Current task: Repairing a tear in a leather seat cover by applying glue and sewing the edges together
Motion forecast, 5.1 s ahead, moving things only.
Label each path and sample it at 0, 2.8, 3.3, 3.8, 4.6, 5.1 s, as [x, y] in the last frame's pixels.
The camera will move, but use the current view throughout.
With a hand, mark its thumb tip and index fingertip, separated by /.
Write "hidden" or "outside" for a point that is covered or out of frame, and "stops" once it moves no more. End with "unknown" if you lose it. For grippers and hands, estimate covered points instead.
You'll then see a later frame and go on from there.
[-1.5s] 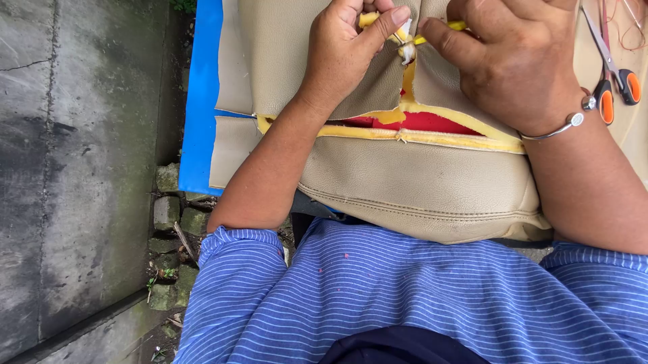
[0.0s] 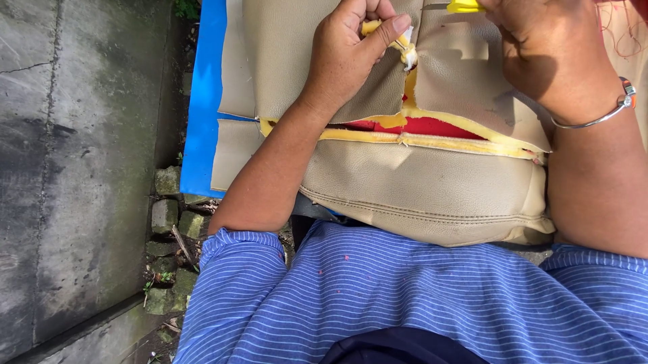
yellow utility knife: [465, 6] hidden [454, 29] [455, 31] [456, 25] [451, 30]
yellow foam strip: [385, 28] [401, 27] [390, 16] stops
left hand: [404, 19]/[391, 25] [404, 36]/[413, 34] [398, 18]/[392, 24] [400, 21]/[396, 23] [394, 17]/[392, 17] [402, 19]/[394, 27]
right hand: [525, 30]/[485, 15] [524, 43]/[512, 24] [463, 25]/[439, 28] [443, 31]/[435, 35] [465, 20]/[443, 26] [455, 26]/[434, 31]

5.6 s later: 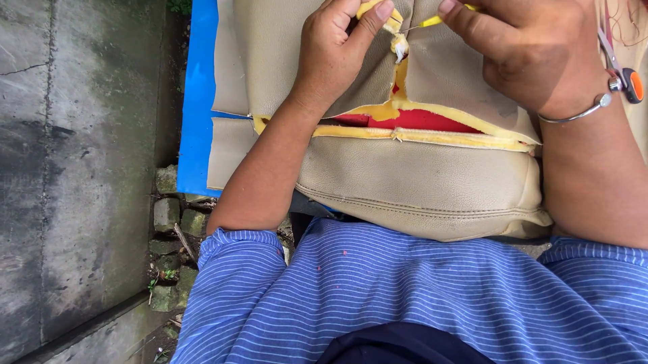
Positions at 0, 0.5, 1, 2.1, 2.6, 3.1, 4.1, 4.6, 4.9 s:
beige leather seat cover: [401, 103] [402, 105] [402, 105] [418, 108] [421, 109] [425, 97] [413, 103] [408, 102] [407, 101]
yellow utility knife: [464, 9] [454, 20] [484, 9] outside outside stops
yellow foam strip: [379, 8] [371, 7] [394, 9] outside stops
glue tube: hidden hidden hidden hidden outside outside [625, 140] [610, 140] [621, 134]
left hand: [385, 9]/[367, 25] [378, 1]/[357, 26] [397, 20]/[386, 4] [458, 146]/[462, 104] [492, 113]/[495, 94] [469, 127]/[488, 106] [489, 95]/[511, 84] [495, 124]/[533, 100] [509, 109]/[546, 99]
right hand: [474, 2]/[450, 8] [452, 16]/[436, 20] [467, 21]/[477, 19] [632, 116]/outside [573, 89]/[568, 83] unknown

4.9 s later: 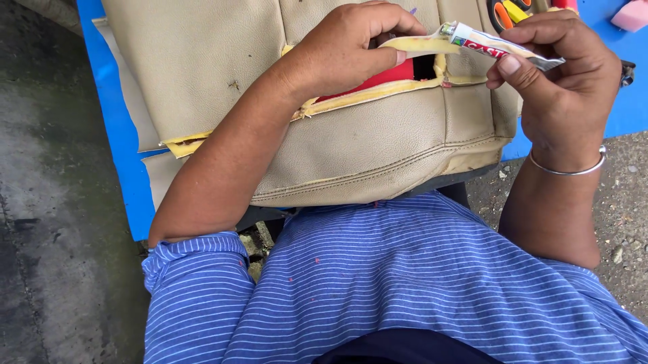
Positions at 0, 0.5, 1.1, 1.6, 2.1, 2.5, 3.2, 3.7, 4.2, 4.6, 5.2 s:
glue tube: [496, 47] [477, 53] [506, 44] [486, 49] [554, 20] [517, 43] [508, 28] [504, 3] [510, 6] [492, 4] [482, 15]
left hand: [397, 59]/[425, 39] [404, 50]/[427, 31] [403, 51]/[429, 30] [397, 53]/[431, 28] [396, 54]/[435, 33] [421, 67]/[428, 48] [419, 38]/[420, 38] [425, 42]/[431, 33] [439, 47]/[405, 53] [433, 44]/[417, 50] [417, 76]/[417, 45]
right hand: [497, 56]/[512, 36] [463, 65]/[480, 41] [490, 45]/[500, 33] [476, 49]/[484, 35] [567, 27]/[566, 15] [531, 54]/[525, 11] [457, 48]/[465, 4] [449, 31]/[459, 31] [462, 31]/[469, 25] [429, 45]/[443, 21] [436, 36]/[451, 35]

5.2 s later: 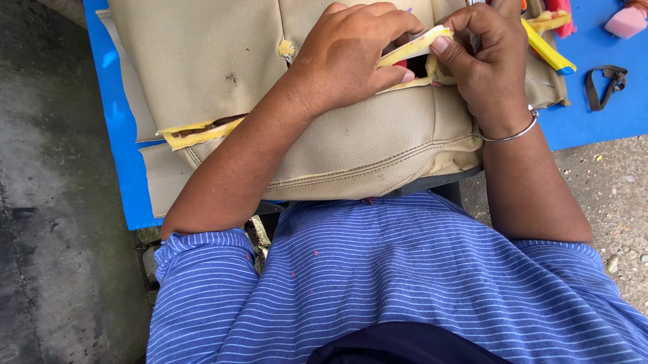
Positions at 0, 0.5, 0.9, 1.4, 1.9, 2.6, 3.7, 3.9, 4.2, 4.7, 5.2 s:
glue tube: [475, 15] [451, 10] [458, 8] [431, 54] [403, 46] [392, 54] [421, 64] [422, 62] [438, 38] [346, 57] [321, 47]
left hand: [411, 74]/[411, 43] [391, 70]/[383, 46] [359, 63]/[356, 59] [363, 60]/[363, 53] [364, 71]/[371, 53] [363, 66]/[377, 49] [359, 88]/[345, 51] [330, 65]/[332, 64] [325, 85]/[302, 53] [313, 72]/[299, 54] [318, 81]/[301, 35]
right hand: [430, 36]/[445, 35] [416, 48]/[425, 38] [421, 53]/[419, 15] [432, 58]/[428, 43] [428, 29]/[413, 32] [417, 47]/[396, 40] [416, 62]/[402, 54] [422, 63]/[407, 50] [424, 50]/[420, 45] [358, 54]/[345, 39] [333, 34]/[306, 28]

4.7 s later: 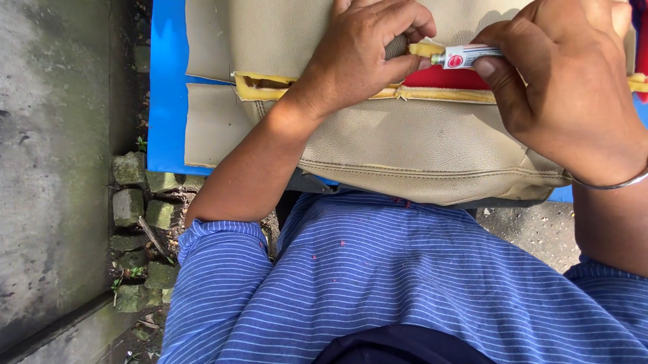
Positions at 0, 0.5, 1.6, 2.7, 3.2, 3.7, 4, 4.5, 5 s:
glue tube: [472, 57] [459, 38] [430, 54] [549, 24] [466, 57] [463, 56] [475, 63] [513, 63] [570, 29]
left hand: [428, 61]/[428, 38] [420, 71]/[436, 19] [422, 65]/[437, 7] [433, 66]/[431, 44] [435, 63]/[437, 43] [434, 65]/[429, 45] stops
right hand: [488, 58]/[478, 38] [478, 29]/[454, 13] [456, 47]/[461, 36] [559, 34]/[557, 6] [477, 56]/[478, 37] [477, 50]/[471, 44] [490, 55]/[491, 52] [508, 65]/[518, 48] [570, 46]/[574, 15]

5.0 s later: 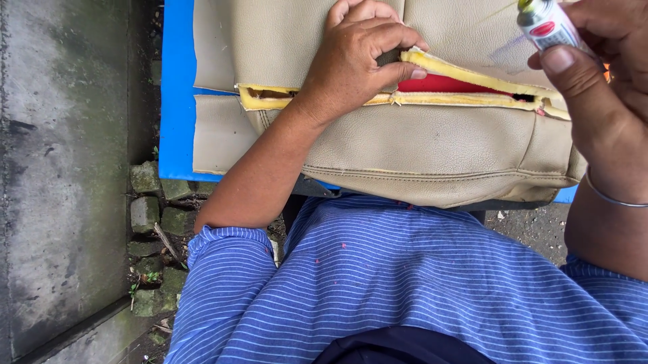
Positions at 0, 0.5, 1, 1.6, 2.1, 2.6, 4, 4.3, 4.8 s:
glue tube: [555, 32] [559, 32] [564, 31] [566, 37] [549, 56] [526, 59] [385, 43] [414, 40] [369, 69]
left hand: [426, 72]/[422, 51] [426, 73]/[423, 52] [425, 66]/[422, 56] [430, 97]/[427, 55] [414, 102]/[412, 32] [343, 71]/[353, 53] [332, 27]/[351, 35] [356, 97]/[374, 30] [346, 83]/[372, 31]
right hand: [554, 49]/[559, 18] [587, 29]/outside [553, 39]/[568, 14] [555, 46]/[569, 21] [541, 69]/[548, 38] [519, 70]/[522, 38] [393, 40]/[404, 39] [422, 44]/[412, 25] [386, 47]/[388, 54]

